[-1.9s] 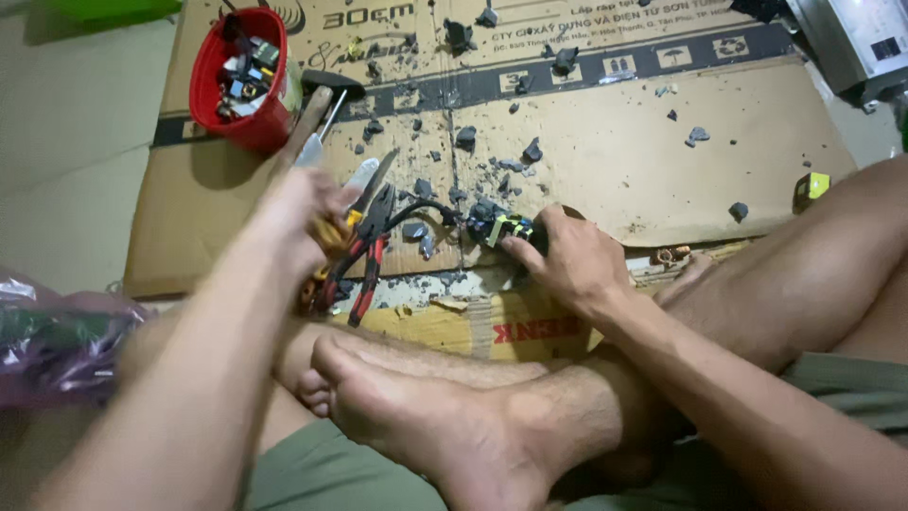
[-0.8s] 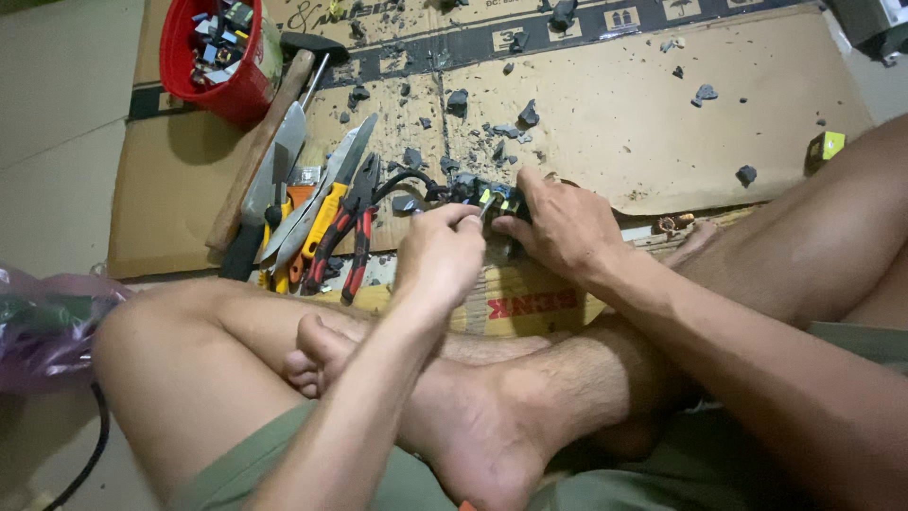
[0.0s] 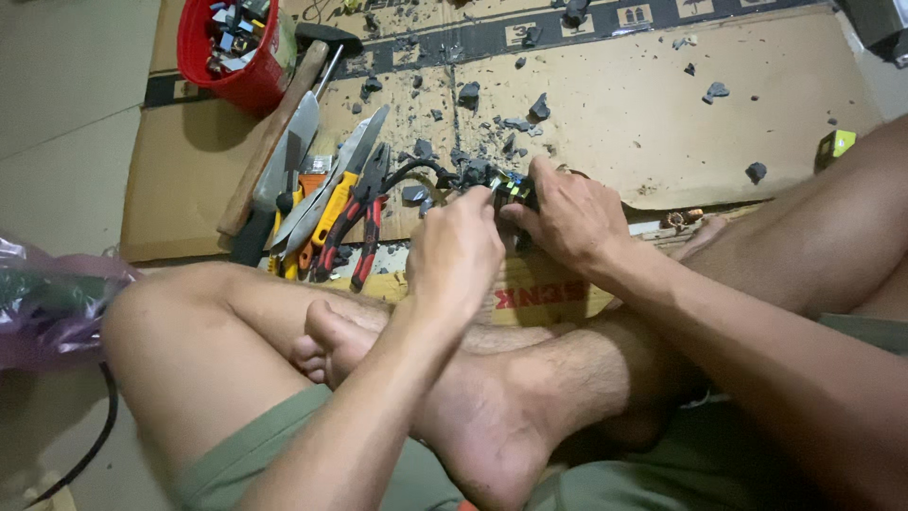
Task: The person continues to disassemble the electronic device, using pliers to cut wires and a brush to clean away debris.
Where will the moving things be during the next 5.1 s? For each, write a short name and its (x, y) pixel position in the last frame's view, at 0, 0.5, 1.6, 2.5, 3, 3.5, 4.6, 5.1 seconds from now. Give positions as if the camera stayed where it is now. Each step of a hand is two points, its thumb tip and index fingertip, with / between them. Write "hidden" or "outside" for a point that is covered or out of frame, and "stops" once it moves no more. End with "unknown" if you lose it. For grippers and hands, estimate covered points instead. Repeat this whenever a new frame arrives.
flathead screwdriver with amber handle: (490, 199) (447, 193) (497, 166) (446, 205) (444, 210) (431, 224) (484, 207) (488, 205)
left hand: (479, 213)/(492, 204) (455, 202)/(456, 207) (493, 190)/(500, 172) (475, 225)/(469, 213) (479, 227)/(467, 214) (464, 238)/(451, 229) (486, 232)/(478, 173) (490, 250)/(480, 193)
right hand: (513, 208)/(539, 188) (506, 190)/(533, 167) (520, 211)/(523, 185) (515, 188)/(522, 178) (517, 168)/(524, 176) (530, 176)/(536, 167) (534, 198)/(533, 200) (541, 197)/(542, 200)

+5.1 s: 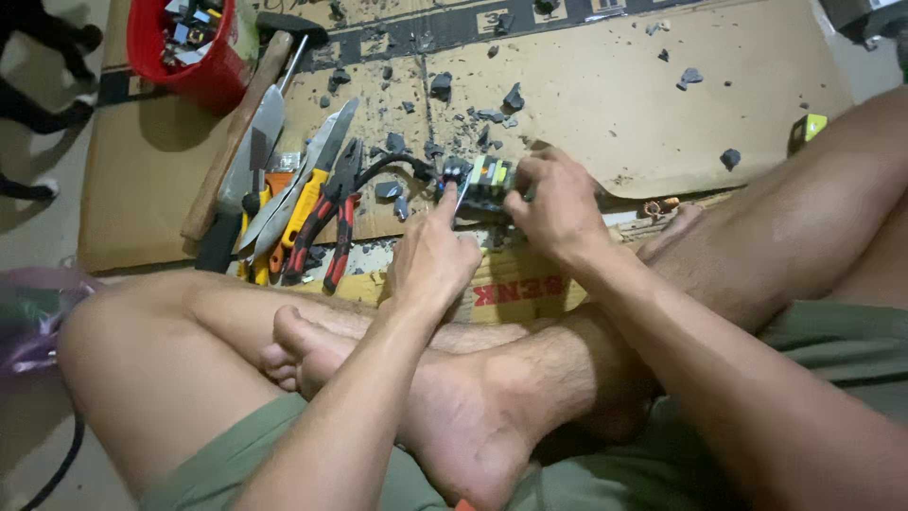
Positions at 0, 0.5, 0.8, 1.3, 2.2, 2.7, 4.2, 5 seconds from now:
green circuit board with black cable: (491, 183) (485, 183) (485, 181) (491, 183) (513, 210) (471, 203) (476, 190) (476, 213)
flathead screwdriver with amber handle: (460, 202) (456, 209) (456, 201) (456, 208) (457, 210) (404, 182) (409, 222) (272, 191)
long yellow tape strip: hidden hidden hidden hidden hidden (463, 215) (521, 23) (521, 23)
left hand: (463, 249)/(452, 190) (454, 244)/(446, 195) (454, 249)/(446, 192) (451, 251)/(449, 196) (456, 250)/(448, 199) (437, 199)/(440, 178) (438, 230)/(435, 246) (289, 209)/(291, 213)
right hand: (515, 191)/(516, 194) (507, 194)/(510, 194) (513, 184)/(508, 189) (513, 181)/(515, 181) (532, 139)/(533, 141) (452, 193)/(436, 185) (475, 223)/(503, 165) (486, 238)/(509, 203)

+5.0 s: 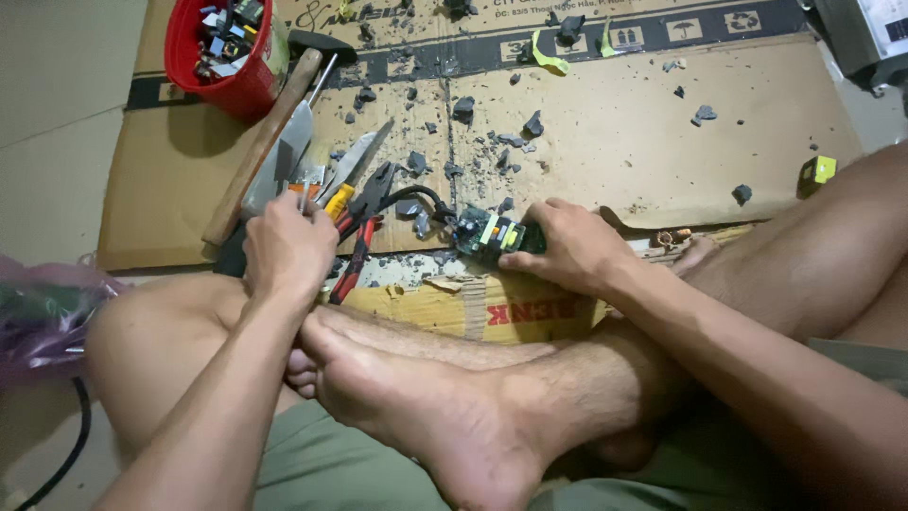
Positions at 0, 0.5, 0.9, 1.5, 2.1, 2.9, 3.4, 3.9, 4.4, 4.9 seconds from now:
green circuit board with black cable: (502, 236) (485, 242) (505, 278) (518, 286) stops
flathead screwdriver with amber handle: (304, 202) (300, 200) (298, 200) (433, 215) (571, 232) (592, 162) (580, 167) (579, 168) (585, 168) (578, 181)
orange-handled paintbrush: (308, 180) (310, 193) (307, 184) (515, 138) (501, 159) (476, 79) (403, 98) (417, 110) (527, 157) (503, 143)
screwdriver with yellow and red handle: (321, 85) (295, 126) (307, 128) stops
yellow and black utility knife: hidden hidden (254, 167) (266, 212) stops
silver-handled metal tool: (340, 168) (332, 226) (324, 228) stops
left hand: (319, 220)/(319, 223) (310, 219)/(287, 219) (318, 228)/(283, 231) (524, 172)/(517, 175) (485, 160)/(473, 187) (463, 116)/(456, 116) (396, 131)/(403, 130) (409, 128)/(406, 137) (507, 149)/(514, 156) (488, 138)/(485, 140)
right hand: (506, 259)/(529, 226) (490, 246)/(512, 244) (491, 212)/(502, 260) (500, 219)/(482, 233) (576, 208)/(577, 230) (596, 166)/(588, 191) (580, 177)/(582, 199) (581, 180)/(583, 200) (587, 169)/(595, 204) (579, 184)/(581, 220)

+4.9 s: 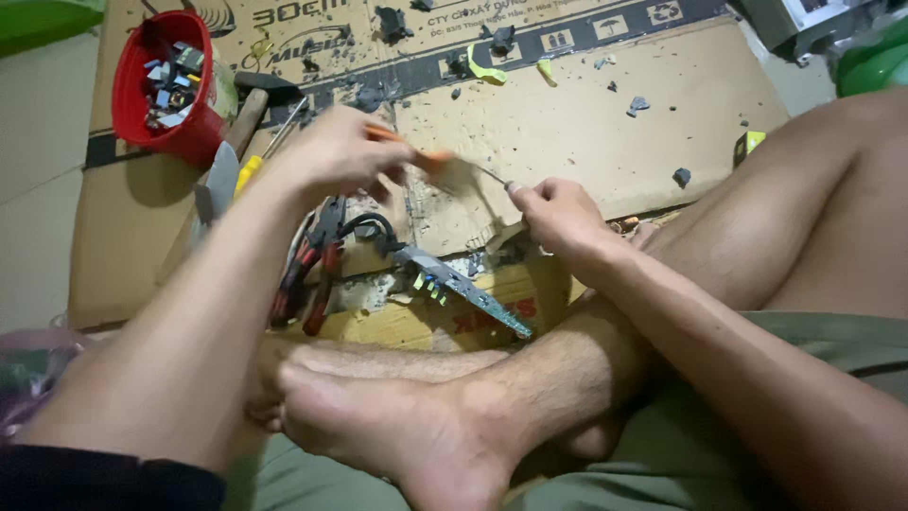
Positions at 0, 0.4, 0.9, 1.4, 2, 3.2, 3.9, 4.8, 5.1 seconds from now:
flathead screwdriver with amber handle: (511, 187) (535, 159) (597, 117) (625, 59) (700, 60) (630, 99) (629, 106) (585, 121) (541, 138)
orange-handled paintbrush: (430, 162) (426, 209) (458, 156) (571, 123) (627, 96) (528, 37) (475, 19) (442, 153) (310, 75)
left hand: (411, 160)/(413, 161) (410, 197)/(403, 199) (430, 147)/(442, 162) (605, 149)/(599, 153) (654, 108)/(653, 123) (519, 32)/(518, 54) (463, 26)/(465, 22) (407, 136)/(413, 140) (325, 118)/(269, 101)
right hand: (511, 190)/(521, 224) (535, 161)/(534, 196) (598, 125)/(589, 145) (626, 70)/(621, 93) (710, 65)/(666, 105) (634, 105)/(611, 138) (630, 110)/(610, 145) (584, 126)/(575, 154) (537, 150)/(539, 176)

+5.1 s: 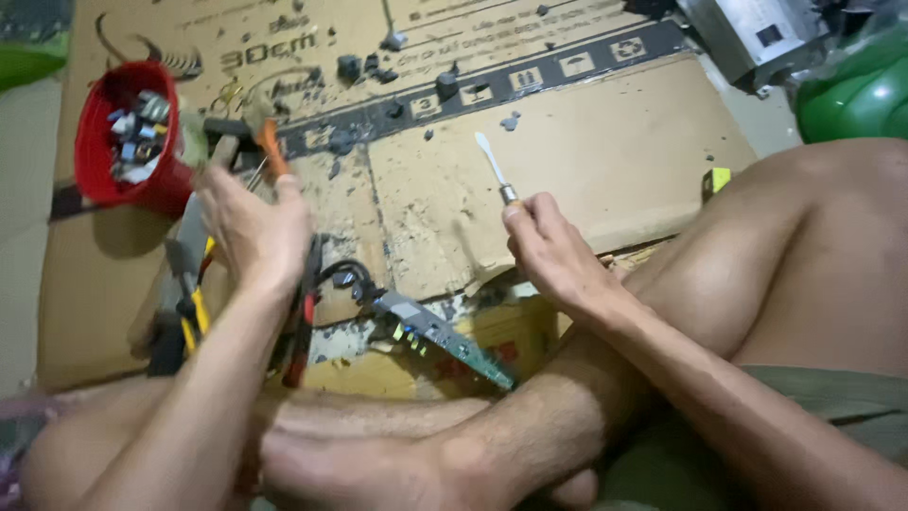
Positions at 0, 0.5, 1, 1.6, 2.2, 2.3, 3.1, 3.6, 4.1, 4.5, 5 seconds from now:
green circuit board with black cable: (444, 339) (413, 334) (455, 284) (430, 269) (426, 265) (425, 265) (420, 260) stops
flathead screwdriver with amber handle: (508, 193) (323, 338) (337, 343) (390, 320) (395, 305) (397, 299) (386, 299) (395, 301) (401, 280) (404, 290) (394, 312)
orange-handled paintbrush: (270, 142) (276, 165) stops
left hand: (288, 183)/(229, 167) (323, 309)/(346, 305) (339, 327)/(340, 317) (384, 327)/(397, 307) (381, 316)/(401, 307) (379, 313)/(398, 311) (380, 306)/(391, 288) (384, 319)/(401, 304) (396, 303)/(400, 298) (400, 307)/(406, 292) (390, 308)/(402, 297)
right hand: (504, 208)/(509, 228) (387, 366)/(425, 314) (473, 243)/(480, 219) (447, 286)/(452, 256) (435, 261)/(440, 251) (433, 263)/(439, 250) (428, 253)/(445, 239) (423, 263)/(433, 247) (424, 255)/(430, 253) (424, 256)/(432, 250) (425, 249)/(428, 253)

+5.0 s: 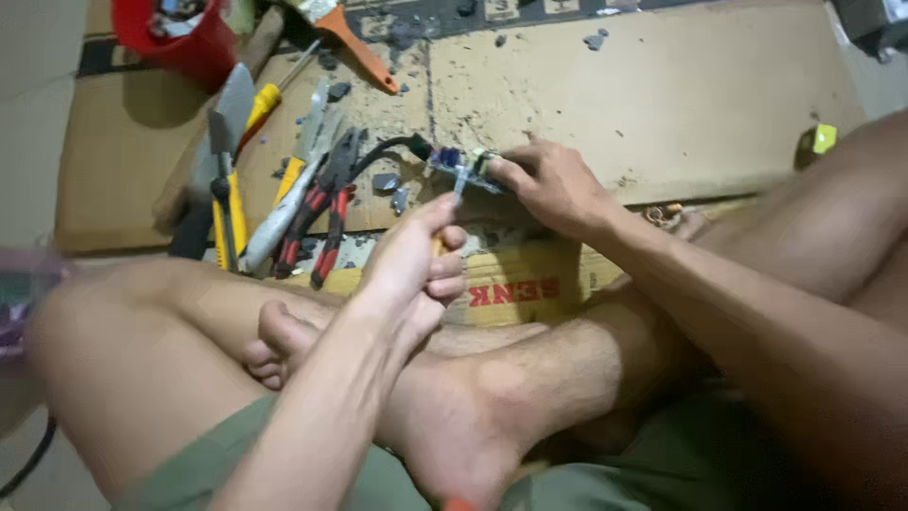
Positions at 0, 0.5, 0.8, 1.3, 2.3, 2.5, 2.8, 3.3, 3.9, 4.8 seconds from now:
green circuit board with black cable: (477, 169) (482, 171) (488, 163) (478, 159) (507, 187) (508, 189) (503, 194) (499, 194) (491, 195) (492, 189)
flathead screwdriver with amber handle: (451, 213) (470, 171) hidden hidden (443, 211) (442, 213) (428, 233) (480, 205) (477, 204) (484, 192)
left hand: (452, 204)/(459, 201) (447, 203)/(449, 206) (463, 185)/(463, 195) (467, 209)/(469, 207) (441, 225)/(447, 215) (438, 226)/(446, 216) (419, 240)/(428, 221) (469, 218)/(486, 230) (474, 230)/(496, 230) (478, 212)/(487, 196)
right hand: (489, 155)/(488, 164) (485, 168)/(485, 163) (490, 154)/(488, 155) (487, 164)/(491, 170) (531, 144)/(516, 171) (515, 154)/(501, 175) (506, 164)/(482, 203) (510, 171)/(489, 204) (501, 175)/(482, 214) (496, 169)/(481, 209)

